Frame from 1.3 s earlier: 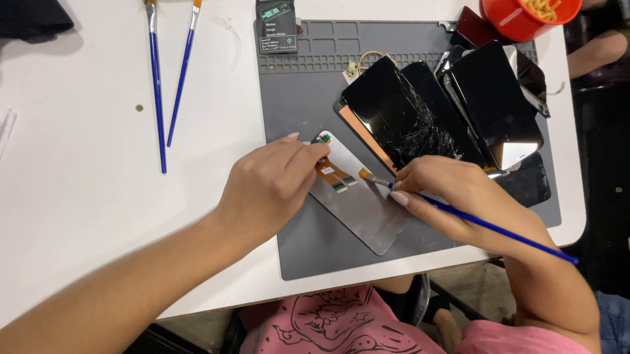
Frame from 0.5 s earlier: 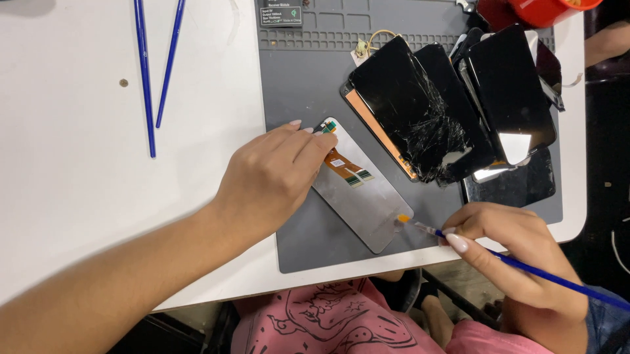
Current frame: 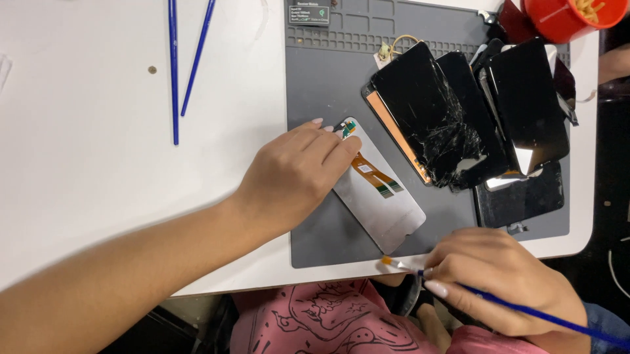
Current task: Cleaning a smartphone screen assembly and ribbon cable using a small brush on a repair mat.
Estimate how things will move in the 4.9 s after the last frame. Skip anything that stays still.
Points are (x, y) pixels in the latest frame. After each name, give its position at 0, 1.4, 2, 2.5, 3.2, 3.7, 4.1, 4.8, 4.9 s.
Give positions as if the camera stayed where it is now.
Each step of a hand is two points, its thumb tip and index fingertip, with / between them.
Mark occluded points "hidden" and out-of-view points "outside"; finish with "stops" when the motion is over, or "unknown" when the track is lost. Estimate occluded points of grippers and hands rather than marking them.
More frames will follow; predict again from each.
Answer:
blue paintbrush with wide flat orange bristles: (504, 303) (251, 66) (254, 73) stops
thin blue paintbrush with small orange tip: (201, 41) (201, 41) (209, 39) outside (403, 137) (396, 139) (408, 175) (425, 200) (423, 201)
smartphone screen assembly with orange ribbon cable: (370, 187) (365, 210) (369, 216) (356, 208) (345, 187) (336, 185) stops
left hand: (329, 136)/(348, 146) (381, 258)/(337, 233) (381, 262)/(336, 253) (359, 244)/(337, 249) (368, 254)/(353, 209) (358, 256)/(353, 214) (377, 275)/(344, 253) (330, 236)/(332, 166) (329, 236)/(337, 163)
right hand: (441, 281)/(444, 287) (243, 33)/(286, 74) (226, 29)/(211, 38) outside/(343, 15) (356, 149)/(345, 146) (353, 155)/(345, 151) (359, 181)/(347, 178) (364, 198)/(353, 190) (363, 199)/(352, 192)

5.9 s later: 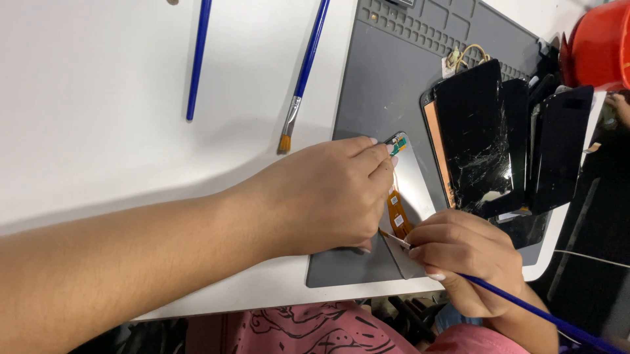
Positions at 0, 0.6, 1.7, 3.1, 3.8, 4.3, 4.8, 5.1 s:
thin blue paintbrush with small orange tip: (507, 296) (486, 309) (479, 331) (513, 336) (527, 337) (554, 302) (576, 279) (579, 241)
smartphone screen assembly with orange ribbon cable: (402, 206) (404, 205) (416, 199) (427, 192) (437, 195) (443, 197) (439, 198) (435, 198)
left hand: (371, 246)/(373, 183) (377, 245)/(368, 190) (388, 291)/(409, 221) (388, 270)/(416, 216) (388, 279)/(414, 221) (394, 288)/(418, 223) (391, 287)/(415, 223) (389, 286)/(414, 223)
right hand: (436, 265)/(414, 254) (435, 290)/(418, 271) (454, 317)/(425, 289) (469, 310)/(448, 289) (476, 300)/(456, 283) (505, 274)/(483, 262) (516, 255)/(493, 245) (522, 232)/(487, 227)

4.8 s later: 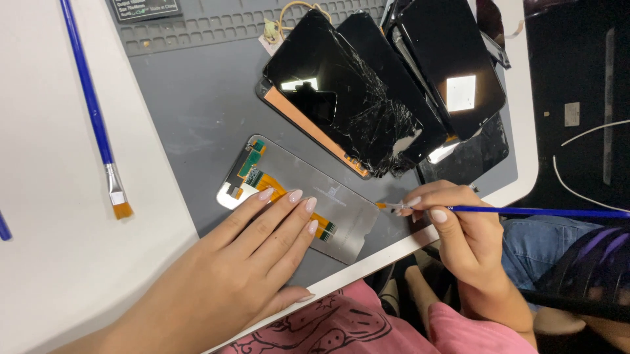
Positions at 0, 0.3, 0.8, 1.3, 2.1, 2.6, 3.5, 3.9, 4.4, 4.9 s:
thin blue paintbrush with small orange tip: (505, 210) (480, 173) (456, 153) (444, 140) (430, 154) (410, 133) (378, 119) (337, 93) (296, 116) (295, 149)
left hand: (312, 297)/(312, 223) (311, 296)/(310, 223) (309, 298)/(309, 225) (308, 301)/(306, 227) (308, 300)/(307, 228) (306, 299)/(307, 230) stops
right hand: (435, 209)/(414, 205) (416, 189)/(391, 192) (389, 173)/(367, 184) (370, 171)/(357, 181) (363, 175)/(346, 179) (341, 164)/(332, 176) (319, 154)/(317, 166) (282, 132)/(285, 151) (233, 157)/(231, 161) (230, 176)/(229, 173)

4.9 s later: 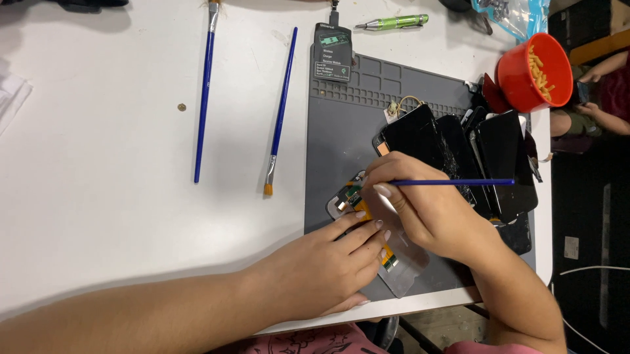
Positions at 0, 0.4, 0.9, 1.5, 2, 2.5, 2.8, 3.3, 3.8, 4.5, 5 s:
thin blue paintbrush with small orange tip: (431, 182) (424, 192) (410, 218) (407, 211) (402, 216) (403, 212) (403, 198) (416, 169) (424, 150) (427, 149) (510, 176)
smartphone screen assembly with orange ribbon cable: (378, 234) (378, 234) (376, 233) (376, 234) (377, 235) (376, 235) (377, 235) (380, 235) (384, 234) (388, 237) (404, 242)
left hand: (368, 303)/(380, 253) (367, 304)/(378, 253) (365, 303)/(380, 253) (365, 303)/(376, 254) (365, 302)/(374, 255) (365, 304)/(376, 255) (368, 303)/(375, 255) (366, 303)/(382, 254) (370, 303)/(385, 256) (374, 302)/(390, 254) (393, 287)/(405, 247)
right hand: (382, 186)/(367, 187) (376, 198)/(361, 193) (364, 213)/(345, 211) (356, 212)/(346, 211) (355, 217)/(345, 219) (353, 212)/(344, 213) (354, 201)/(348, 204) (372, 179)/(367, 182) (384, 165)/(391, 166) (396, 179)/(407, 185) (479, 200)/(466, 217)

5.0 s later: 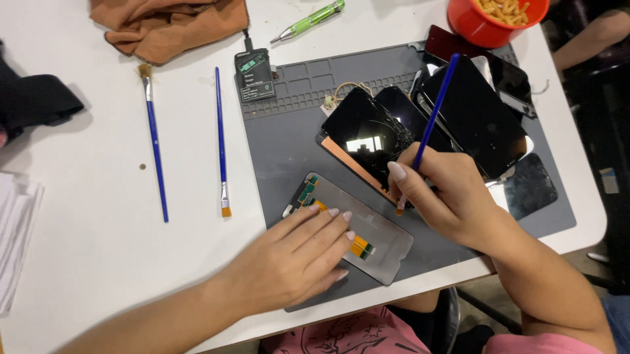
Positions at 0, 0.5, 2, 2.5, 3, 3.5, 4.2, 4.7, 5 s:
thin blue paintbrush with small orange tip: (427, 135) (364, 164) (350, 183) stops
smartphone screen assembly with orange ribbon cable: (348, 229) (361, 240) (350, 232) stops
left hand: (348, 275)/(349, 233) (346, 262)/(342, 206) (341, 252)/(357, 226) (338, 248)/(361, 231) (342, 250)/(362, 233) (340, 257)/(362, 239) (338, 254)/(351, 238) (321, 238)/(324, 250) (330, 247)/(328, 257)
right hand: (395, 170)/(397, 189) (371, 196)/(404, 199) (366, 205)/(368, 225) (367, 213)/(365, 228) (375, 205)/(371, 232) (362, 222)/(374, 236) (361, 214)/(357, 230) (356, 253)/(384, 255) (390, 320)/(420, 307)

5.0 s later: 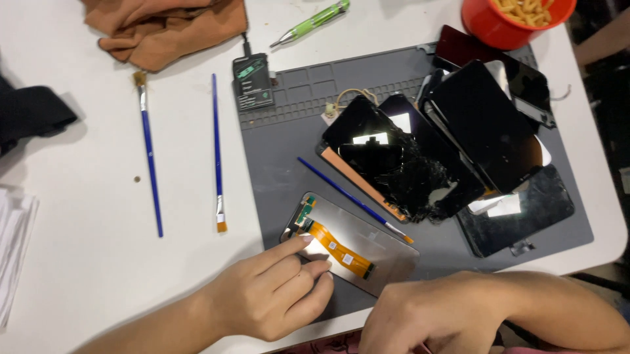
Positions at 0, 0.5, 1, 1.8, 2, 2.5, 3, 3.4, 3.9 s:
thin blue paintbrush with small orange tip: (355, 201) (355, 201) (355, 201) (355, 201) (355, 201) (355, 201) (353, 198) (406, 155) (409, 193)
left hand: (326, 270)/(323, 281) (332, 292)/(340, 281) (327, 298)/(332, 279) (328, 298)/(332, 274) (329, 302)/(332, 277) (301, 233)/(309, 237) (307, 244)/(309, 234) (305, 249)/(317, 230) (295, 240)/(297, 230)
right hand: outside/(419, 343) (392, 325)/(399, 332) (349, 254)/(355, 272) (356, 234)/(362, 268) (354, 247)/(355, 266) (396, 185)/(380, 198) (362, 210)/(378, 204) (399, 197)/(407, 188) (372, 217)/(370, 216)

